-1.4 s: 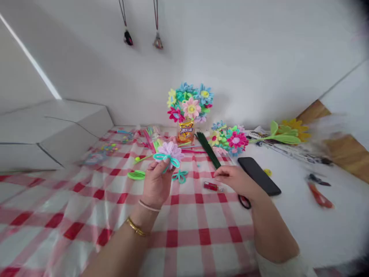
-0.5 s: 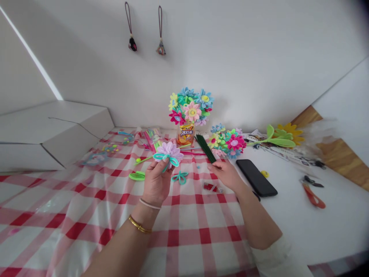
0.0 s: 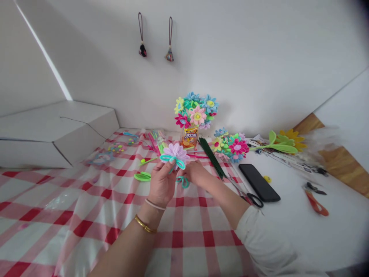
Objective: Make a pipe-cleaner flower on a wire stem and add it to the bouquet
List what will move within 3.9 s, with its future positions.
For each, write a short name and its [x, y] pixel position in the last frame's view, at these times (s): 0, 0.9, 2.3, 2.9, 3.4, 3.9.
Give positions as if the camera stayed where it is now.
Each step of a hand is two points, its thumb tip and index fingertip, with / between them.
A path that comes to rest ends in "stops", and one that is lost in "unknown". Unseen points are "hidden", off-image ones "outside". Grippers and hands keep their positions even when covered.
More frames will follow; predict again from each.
lilac pipe-cleaner flower head: [175, 154] [191, 161] [195, 168] [192, 165] stops
teal pipe-cleaner loop piece: [183, 182] [223, 161] [209, 169] [206, 166] stops
left hand: [175, 161]/[172, 163] [192, 171]/[189, 167] [199, 179]/[198, 173] [197, 174]/[196, 170] [197, 173]/[195, 169] [199, 174]/[198, 171]
right hand: [185, 176]/[184, 177] [218, 164]/[215, 164] [207, 175]/[205, 178] [206, 176]/[202, 173] stops

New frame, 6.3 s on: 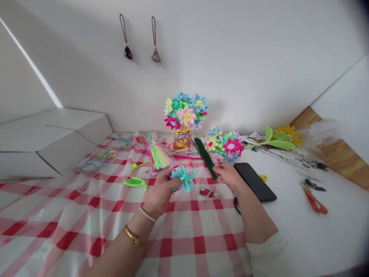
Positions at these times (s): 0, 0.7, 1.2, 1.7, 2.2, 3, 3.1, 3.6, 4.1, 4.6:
green wire stem: [211, 157] [213, 155] [233, 140] [244, 197] [230, 208] [223, 211] [223, 210] [223, 211] [226, 209] [239, 185]
left hand: [184, 179]/[184, 175] [184, 179]/[183, 174] [185, 179]/[183, 173] [184, 176]/[177, 169] [183, 177]/[175, 169] [182, 180]/[175, 170] [181, 180]/[175, 170] [181, 181]/[175, 171] [182, 178]/[176, 170] [187, 182]/[177, 159]
right hand: [213, 167]/[215, 173] [210, 168]/[213, 169] [212, 164]/[215, 163] [201, 186]/[203, 184] [197, 185]/[197, 190] [194, 186]/[194, 191] [195, 186]/[194, 190] [193, 187]/[192, 191] [194, 186]/[193, 186] [195, 180]/[192, 177]

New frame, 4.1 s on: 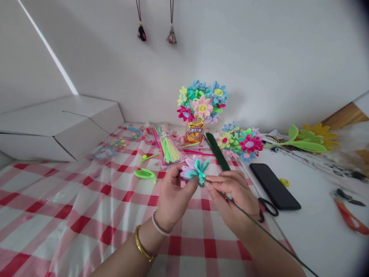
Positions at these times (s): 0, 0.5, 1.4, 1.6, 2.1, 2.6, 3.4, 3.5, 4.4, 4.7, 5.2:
lilac pipe-cleaner flower head: [190, 168] [193, 174] [195, 193] [194, 192] [195, 191] [194, 191] [181, 164] [183, 167] [187, 171] [188, 172] [186, 168]
teal pipe-cleaner loop piece: [201, 171] [203, 177] [204, 195] [204, 194] [204, 194] [202, 194] [187, 170] [190, 173] [192, 177] [194, 177] [192, 173]
green wire stem: [254, 221] [271, 193] [225, 97] [199, 94] [259, 117] [250, 139] [273, 201] [284, 193] [282, 181] [288, 182] [293, 192]
left hand: [197, 176]/[190, 167] [202, 180]/[191, 154] [202, 189]/[202, 185] [202, 188]/[201, 185] [203, 188]/[201, 183] [200, 187]/[201, 184] [183, 170]/[188, 168] [186, 173]/[190, 171] [189, 175]/[192, 175] [190, 176]/[192, 175] [189, 175]/[192, 170]
right hand: [211, 186]/[211, 188] [212, 180]/[209, 177] [203, 183]/[201, 184] [205, 181]/[201, 179] [204, 182]/[202, 184] [203, 182]/[199, 183] [207, 181]/[199, 176] [208, 180]/[200, 175] stops

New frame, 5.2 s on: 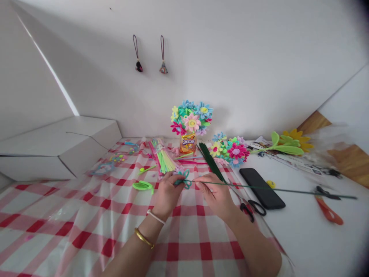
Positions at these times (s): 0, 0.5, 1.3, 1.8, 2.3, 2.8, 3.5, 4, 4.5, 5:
lilac pipe-cleaner flower head: [180, 177] [178, 172] [174, 168] [171, 166] [172, 167] [181, 171] [183, 173] [182, 173] [181, 173] [189, 178]
teal pipe-cleaner loop piece: [186, 181] [184, 176] [180, 169] [178, 167] [179, 169] [187, 176] [189, 177] [189, 176] [187, 176] [195, 183]
green wire stem: [262, 188] [261, 209] [242, 218] [238, 218] [240, 216] [255, 192] [253, 197] [252, 203] [254, 176] [183, 152]
left hand: [183, 183]/[186, 178] [180, 179]/[182, 173] [177, 173]/[172, 169] [174, 172]/[170, 170] [177, 173]/[168, 163] [184, 180]/[185, 173] [185, 179]/[185, 173] [184, 179]/[185, 173] [183, 179]/[183, 174] [191, 186]/[195, 179]
right hand: [200, 185]/[194, 181] [200, 187]/[194, 181] [200, 190]/[191, 183] [200, 193]/[191, 186] [202, 189]/[193, 183] [207, 185]/[200, 180] [206, 185]/[199, 181] [206, 189]/[199, 183] [228, 177]/[221, 177] [203, 185]/[201, 186]

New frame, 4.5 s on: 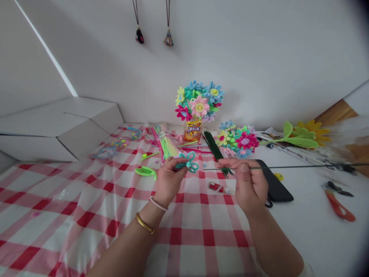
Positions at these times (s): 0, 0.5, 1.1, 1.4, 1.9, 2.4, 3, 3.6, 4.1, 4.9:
lilac pipe-cleaner flower head: [185, 160] [194, 166] [197, 168] [198, 168] [199, 169] [200, 169] [195, 168] [205, 178] [191, 162] [188, 162]
teal pipe-cleaner loop piece: [191, 164] [201, 172] [202, 176] [202, 177] [204, 177] [204, 178] [204, 173] [214, 188] [199, 165] [195, 163]
green wire stem: [274, 167] [189, 137] [181, 148] [184, 146] [194, 138] [194, 137] [250, 125] [267, 148] [219, 122] [207, 113]
clear glue stick: [227, 189] hidden hidden hidden hidden hidden hidden hidden [221, 186] [218, 170]
left hand: [187, 167]/[187, 161] [197, 174]/[201, 167] [197, 177]/[205, 173] [197, 177]/[205, 174] [199, 177]/[206, 174] [198, 178]/[204, 176] [200, 178]/[194, 159] [211, 192]/[210, 181] [195, 169]/[191, 163] [191, 166]/[188, 163]
right hand: [241, 167]/[232, 167] [210, 174]/[208, 175] [206, 180]/[206, 183] [208, 179]/[208, 184] [210, 175]/[207, 178] [208, 175]/[208, 181] [237, 156]/[227, 156] [216, 166]/[214, 164] [226, 184]/[222, 184] [218, 170]/[219, 171]

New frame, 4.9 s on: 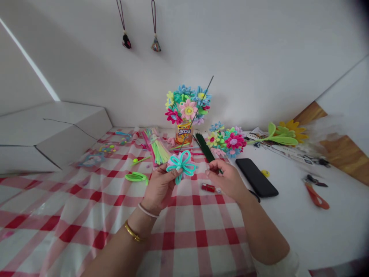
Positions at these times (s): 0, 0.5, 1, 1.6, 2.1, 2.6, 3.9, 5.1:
lilac pipe-cleaner flower head: [178, 165] [193, 172] [195, 175] [188, 170] [182, 167] [182, 167] [187, 173] [189, 174]
teal pipe-cleaner loop piece: [185, 165] [188, 173] [190, 175] [182, 170] [176, 166] [176, 166] [180, 171] [183, 172]
green wire stem: [195, 117] [194, 107] [198, 100] [180, 91] [170, 89] [169, 89] [180, 93] [185, 93]
red lighter: [209, 188] [209, 188] [209, 188] [209, 188] [205, 178] [210, 172] stops
clear glue stick: [209, 171] [202, 171] [203, 175] [198, 166] [192, 162] [192, 162] [199, 169] [201, 170]
left hand: [182, 169]/[178, 166] [186, 176]/[188, 168] [186, 179]/[186, 168] [179, 175]/[179, 168] [174, 170]/[173, 159] [173, 170]/[172, 163] [179, 175]/[179, 166] [180, 177]/[182, 168]
right hand: [208, 171]/[209, 172] [205, 172]/[204, 169] [203, 175]/[203, 172] [204, 174]/[202, 163] [200, 182]/[202, 181] [214, 161]/[201, 170] [211, 164]/[207, 181] [212, 163]/[209, 184]

